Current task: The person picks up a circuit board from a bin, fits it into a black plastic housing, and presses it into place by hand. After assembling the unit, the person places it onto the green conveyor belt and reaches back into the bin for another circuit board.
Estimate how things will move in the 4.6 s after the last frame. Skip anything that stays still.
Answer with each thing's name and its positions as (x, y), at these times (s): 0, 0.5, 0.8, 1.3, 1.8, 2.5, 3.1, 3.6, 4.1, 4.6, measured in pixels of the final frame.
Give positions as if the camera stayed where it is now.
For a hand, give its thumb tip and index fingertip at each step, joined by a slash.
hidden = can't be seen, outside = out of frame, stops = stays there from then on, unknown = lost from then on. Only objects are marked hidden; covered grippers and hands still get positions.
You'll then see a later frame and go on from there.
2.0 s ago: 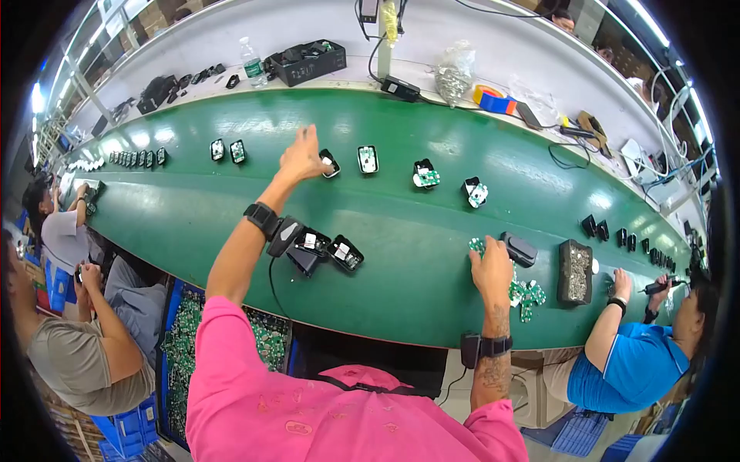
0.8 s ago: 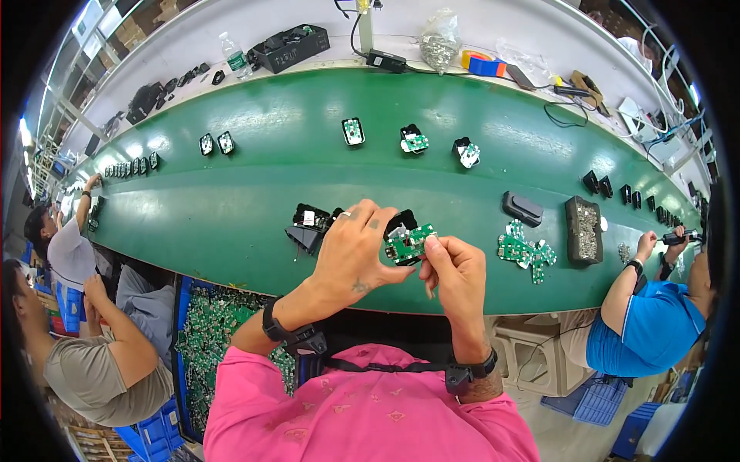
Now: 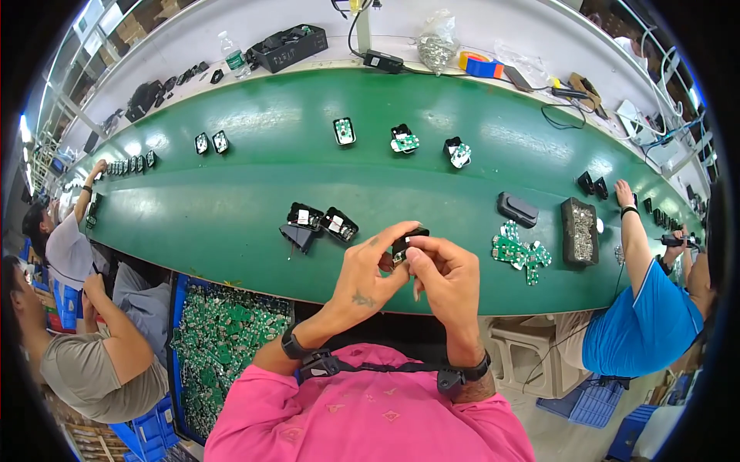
black plastic housing: (408, 245) (404, 247) (405, 255) (405, 264) (417, 261) (420, 272) (418, 278) (410, 275) (401, 267) (368, 217)
green circuit board: (404, 255) (411, 256) (411, 264) (410, 275) (426, 267) (437, 288) (417, 285) (409, 278) (401, 268) (367, 215)
left hand: (408, 263)/(413, 225) (402, 270)/(409, 222) (404, 278)/(415, 226) (406, 283)/(423, 233) (397, 276)/(401, 238) (402, 284)/(406, 247) (402, 290)/(413, 247) (401, 276)/(405, 245) (396, 268)/(404, 242) (366, 222)/(374, 201)
right hand: (415, 251)/(410, 242) (424, 265)/(429, 262) (428, 273)/(432, 269) (428, 280)/(432, 278) (422, 265)/(431, 258) (428, 281)/(426, 286) (425, 281)/(428, 287) (417, 272)/(421, 258) (414, 265)/(416, 240) (380, 222)/(382, 202)

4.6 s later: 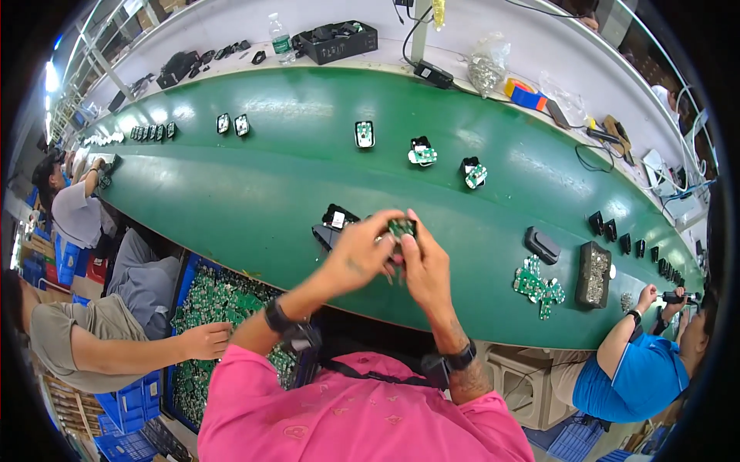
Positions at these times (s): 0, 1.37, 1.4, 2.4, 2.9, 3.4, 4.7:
black plastic housing: (401, 234) (341, 147) stops
green circuit board: (401, 232) (341, 146) stops
black plastic housing: (421, 150) (413, 237) (412, 240) (420, 275) (417, 271) (434, 286) (427, 286)
green circuit board: (423, 156) (417, 259) (416, 261) (410, 291) (422, 288) (431, 304) (424, 300)
left hand: (392, 236)/(402, 216) (404, 265)/(404, 218) (405, 268)/(404, 219) (411, 297)/(414, 253) (411, 298)/(407, 247) (414, 313)/(438, 264) (424, 313)/(424, 264)
right hand: (406, 239)/(410, 218) (418, 274)/(434, 237) (418, 276)/(434, 239) (417, 298)/(418, 289) (431, 304)/(433, 304) (439, 319)/(443, 316) (441, 303)/(442, 306)

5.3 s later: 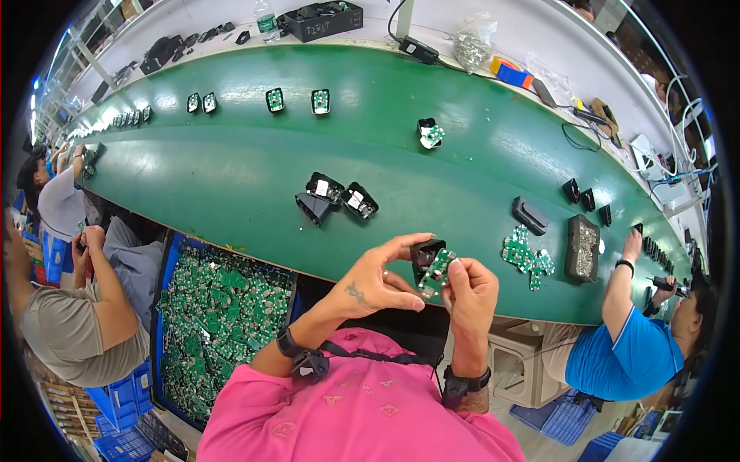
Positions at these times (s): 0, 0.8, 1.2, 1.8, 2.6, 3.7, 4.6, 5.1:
black plastic housing: (428, 260) (426, 274) (428, 266) (429, 262) (414, 210) (360, 107) stops
green circuit board: (436, 273) (422, 288) (428, 272) (429, 264) (414, 208) (360, 107) stops
black plastic housing: (428, 132) (428, 132) (428, 132) (428, 132) (428, 132) (436, 136) (476, 231) (476, 230)
green circuit board: (432, 136) (432, 136) (432, 136) (432, 136) (432, 136) (437, 144) (516, 232) (504, 241)
left hand: (421, 302)/(427, 236) (419, 282)/(430, 243) (415, 278)/(424, 235) (416, 263)/(422, 235) (403, 217)/(414, 193) (433, 176)/(428, 141) (438, 246)/(447, 213) (431, 250)/(445, 201)
right hand: (455, 261)/(446, 270) (432, 294)/(436, 298) (434, 278)/(440, 284) (436, 265)/(434, 256) (416, 219)/(418, 197) (436, 160)/(430, 158) (448, 242)/(444, 237) (465, 253)/(469, 251)

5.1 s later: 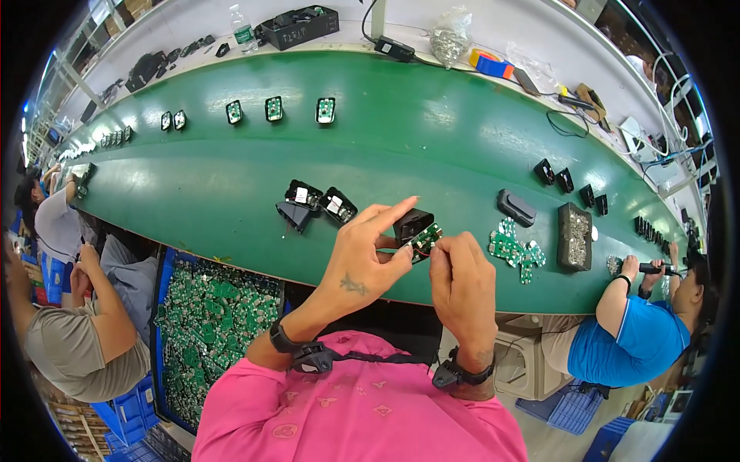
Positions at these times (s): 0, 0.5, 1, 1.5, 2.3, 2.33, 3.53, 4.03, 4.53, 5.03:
black plastic housing: (413, 228) (418, 231) (417, 242) (418, 250) (411, 248) (409, 248) (421, 274) (421, 272) (386, 253) (336, 120)
green circuit board: (425, 240) (430, 245) (428, 257) (427, 262) (421, 264) (421, 265) (421, 283) (420, 275) (388, 255) (338, 121)
left hand: (404, 250)/(415, 198) (409, 256)/(421, 195) (405, 266)/(431, 204) (407, 270)/(433, 212) (404, 249)/(411, 223) (405, 249)/(414, 226) (404, 288)/(427, 249) (407, 270)/(414, 239) (384, 259)/(391, 228) (328, 120)/(329, 117)
right hand: (440, 250)/(444, 248) (441, 258)/(445, 258) (434, 272)/(440, 272) (433, 276)/(438, 274) (432, 269)/(434, 272) (435, 272)/(436, 274) (429, 278)/(436, 288) (427, 268)/(431, 261) (399, 250)/(399, 228) (357, 229)/(375, 203)

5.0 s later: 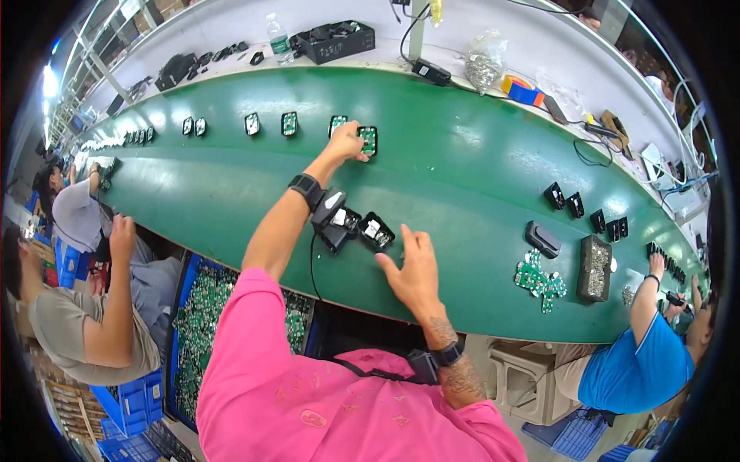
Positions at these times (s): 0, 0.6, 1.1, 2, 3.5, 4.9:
black plastic housing: (367, 141) (333, 135) stops
green circuit board: (368, 141) (333, 135) stops
black plastic housing: (376, 232) (439, 265) (443, 286) (457, 293) (466, 290) (454, 285)
green circuit board: hidden hidden (532, 280) (460, 296) (464, 302) (454, 295)
left hand: (358, 140)/(358, 137) (415, 277)/(426, 239) (429, 289)/(441, 266) (443, 307)/(453, 273) (440, 313)/(454, 264) (435, 306)/(442, 262)
right hand: (385, 252)/(404, 227) (436, 293)/(454, 264) (534, 285)/(538, 293) (463, 301)/(466, 304) (461, 311)/(464, 314) (446, 309)/(450, 306)

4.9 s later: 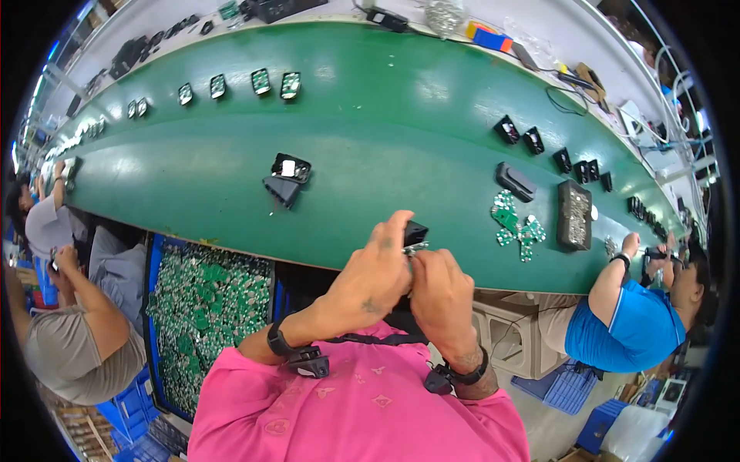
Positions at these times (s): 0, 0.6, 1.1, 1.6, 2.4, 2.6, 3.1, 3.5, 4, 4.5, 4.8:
black plastic housing: (413, 234) (399, 235) (421, 258) (411, 257) (401, 245) (395, 210) (329, 83) (325, 78) stops
green circuit board: (415, 247) (417, 252) (413, 272) (411, 260) (401, 248) (394, 209) (329, 83) (325, 77) stops
black plastic housing: (291, 169) (291, 169) (291, 169) (291, 169) (291, 169) (291, 169) (291, 169) (292, 170) (368, 217) (393, 232) (402, 236)
green circuit board: hidden hidden hidden hidden hidden hidden (497, 216) (506, 210) (377, 237) (411, 258) (431, 253)
left hand: (398, 260)/(402, 210) (387, 264)/(386, 206) (411, 264)/(430, 220) (400, 270)/(417, 229) (393, 243)/(402, 213) (386, 211)/(399, 193) (324, 79)/(315, 78) (293, 188)/(294, 154) (360, 240)/(376, 204) (397, 254)/(399, 212) (396, 249)/(395, 210)
right hand: (412, 263)/(416, 259) (412, 256)/(411, 248) (420, 268)/(429, 282) (417, 254)/(435, 272) (408, 238)/(413, 209) (402, 215)/(408, 192) (490, 226)/(511, 210) (508, 217)/(509, 221) (393, 228)/(382, 241) (433, 244)/(412, 260) (449, 244)/(423, 256)

